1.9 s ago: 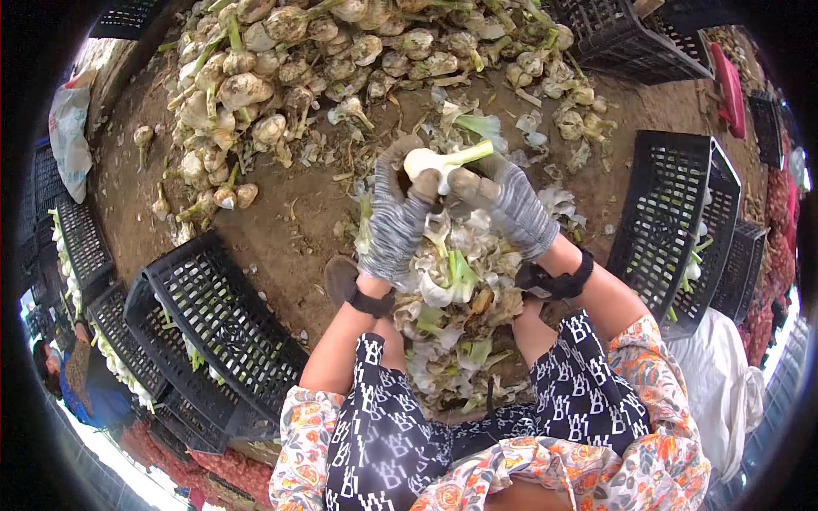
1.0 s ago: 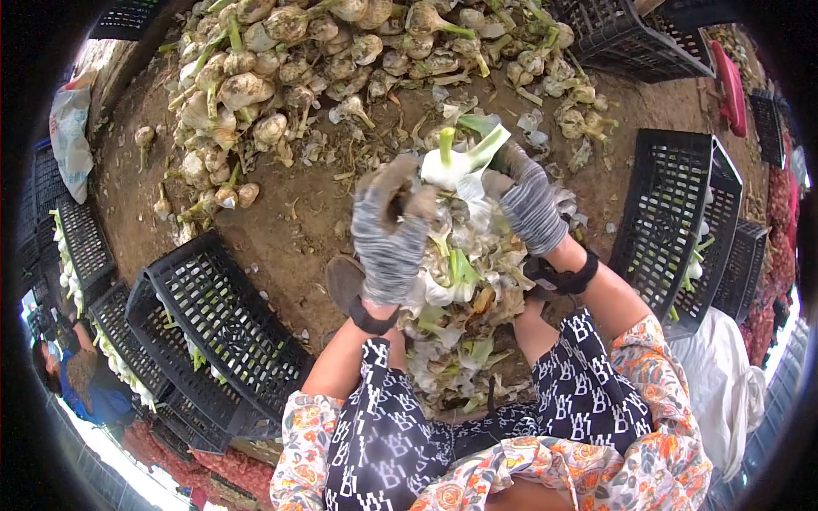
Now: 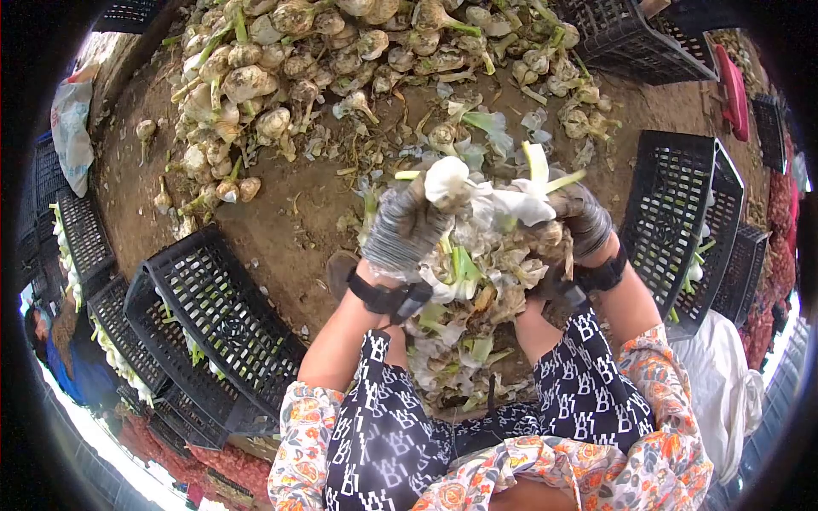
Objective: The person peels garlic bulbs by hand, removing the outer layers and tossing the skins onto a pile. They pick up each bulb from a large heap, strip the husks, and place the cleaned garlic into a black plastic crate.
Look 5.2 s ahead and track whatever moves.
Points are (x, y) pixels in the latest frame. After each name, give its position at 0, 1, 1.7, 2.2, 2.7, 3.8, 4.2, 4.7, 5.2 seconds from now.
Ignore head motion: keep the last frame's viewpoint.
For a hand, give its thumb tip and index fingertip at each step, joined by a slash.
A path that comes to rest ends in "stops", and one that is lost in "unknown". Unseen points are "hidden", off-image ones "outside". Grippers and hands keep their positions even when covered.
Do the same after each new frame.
garlic bulb with green stalk: (445, 181) (384, 197) hidden hidden hidden hidden hidden hidden hidden
garlic bulb with thick green stalk: (442, 137) (442, 137) (451, 130) (431, 171) (421, 184) (424, 176) (414, 166) (421, 195) (427, 202)
left hand: (417, 178)/(442, 162) (354, 194)/(370, 184) (357, 231)/(325, 192) (461, 202)/(423, 144) (393, 153)/(438, 175) (390, 172)/(414, 158) (381, 173)/(397, 175) (400, 178)/(397, 182) (412, 177)/(406, 181)
right hand: (536, 227)/(517, 202) (477, 184)/(478, 164) (460, 122)/(464, 114) (448, 157)/(453, 147) (467, 188)/(460, 172) (508, 216)/(487, 213) (459, 205)/(464, 186) (455, 180)/(449, 179) (443, 189)/(447, 186)

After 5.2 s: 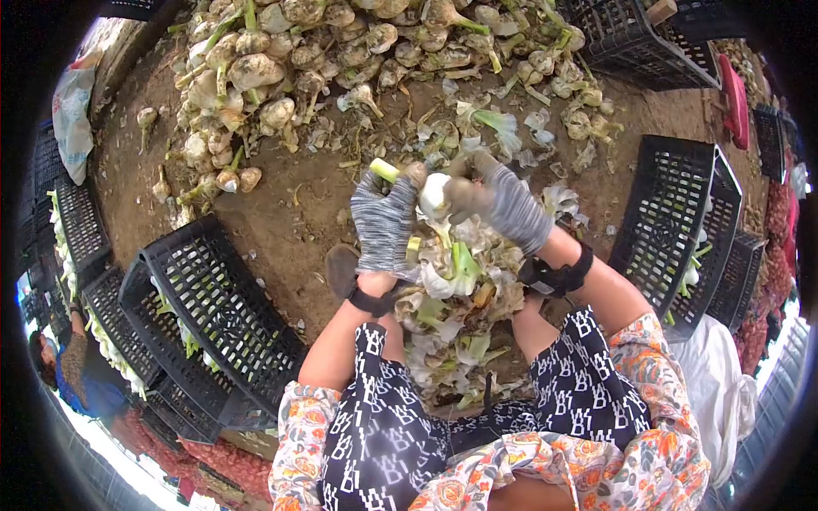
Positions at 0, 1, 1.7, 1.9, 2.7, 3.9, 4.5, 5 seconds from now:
garlic bulb with thick green stalk: (435, 194) (433, 194) (407, 188) (350, 205) hidden hidden hidden hidden
small garlic bulb with short stalk: (362, 96) (362, 96) (362, 96) (362, 96) (348, 92) (469, 160) (468, 160) (452, 183)
left hand: (418, 170)/(412, 174) (417, 177)/(405, 184) (377, 180)/(377, 183) (307, 202)/(327, 189) (374, 102)/(352, 88) (478, 182)/(459, 144) (471, 173)/(463, 147) (434, 138)/(443, 174)
right hand: (449, 183)/(452, 181) (456, 186)/(461, 172) (480, 172)/(477, 164) (464, 180)/(456, 177) (463, 178)/(465, 159) (489, 156)/(480, 150) (488, 155)/(483, 155) (479, 200)/(469, 171)

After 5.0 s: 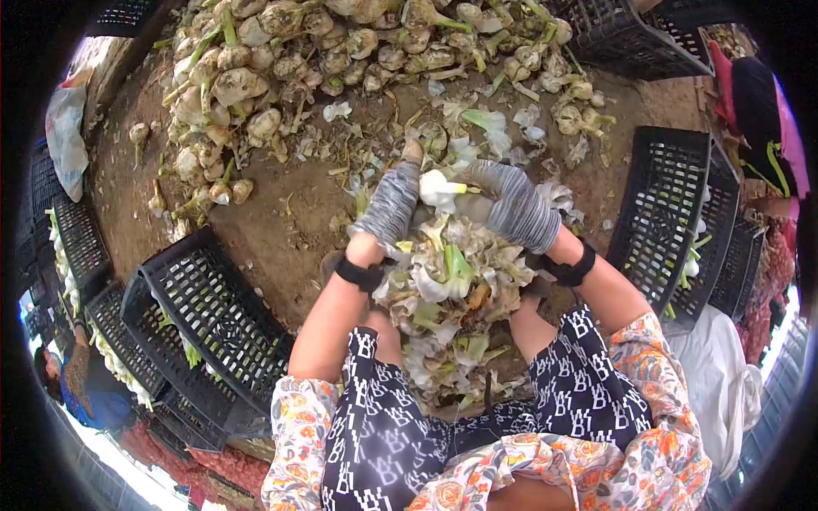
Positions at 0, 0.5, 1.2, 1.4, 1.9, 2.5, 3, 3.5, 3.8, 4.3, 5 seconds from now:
small garlic bulb with short stalk: (436, 188) (451, 187) (412, 162) (353, 179) hidden hidden hidden hidden hidden hidden hidden
garlic bulb with long stalk: hidden hidden hidden hidden (555, 57) (458, 130) (445, 148) (429, 164) (439, 160) (432, 181) (419, 171)
left hand: (417, 143)/(429, 178) (459, 187)/(451, 167) (382, 164)/(399, 149) (318, 189)/(337, 173) (217, 343)/(226, 243) (471, 161)/(443, 104) (449, 165)/(435, 130) (404, 137)/(419, 147) (432, 158)/(416, 130) (408, 176)/(413, 152) (388, 171)/(384, 138)
right hand: (466, 203)/(454, 175) (481, 186)/(471, 161) (524, 225)/(498, 206) (485, 206)/(471, 170) (538, 47)/(558, 52) (495, 122)/(476, 112) (481, 157)/(470, 150) (458, 179)/(456, 159) (474, 174)/(464, 155) (490, 161)/(479, 157) (478, 205)/(471, 175)

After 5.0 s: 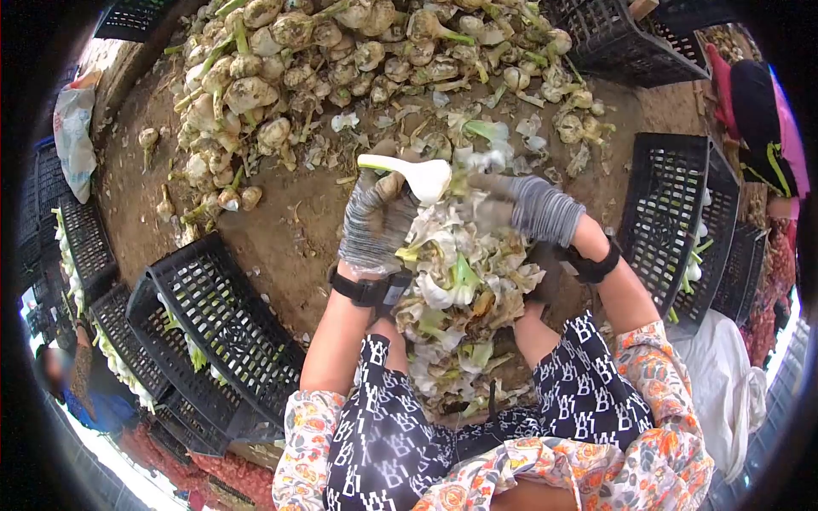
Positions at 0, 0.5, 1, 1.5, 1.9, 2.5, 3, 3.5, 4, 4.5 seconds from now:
garlic bulb with long stalk: (426, 179) (437, 190) (443, 189) (436, 187) (423, 181) (423, 186) (154, 368) hidden hidden hidden
yellowish garlic bulb with stalk: (516, 78) (516, 78) (516, 78) (516, 78) (516, 78) (516, 78) (525, 78) (485, 113) (428, 172) (448, 179)
left hand: (395, 178)/(392, 147) (406, 188)/(402, 152) (409, 191)/(402, 160) (397, 184)/(413, 167) (401, 179)/(409, 172) (395, 188)/(400, 183) (191, 415)/(158, 363) (429, 191)/(401, 142) (451, 188)/(418, 140) (464, 197)/(442, 148)
right hand: (482, 211)/(475, 183) (462, 173)/(462, 177) (466, 192)/(466, 178) (464, 192)/(462, 158) (519, 153)/(492, 144) (483, 153)/(474, 143) (525, 98)/(514, 81) (499, 101)/(491, 102) (445, 162)/(447, 144) (461, 154)/(466, 151)

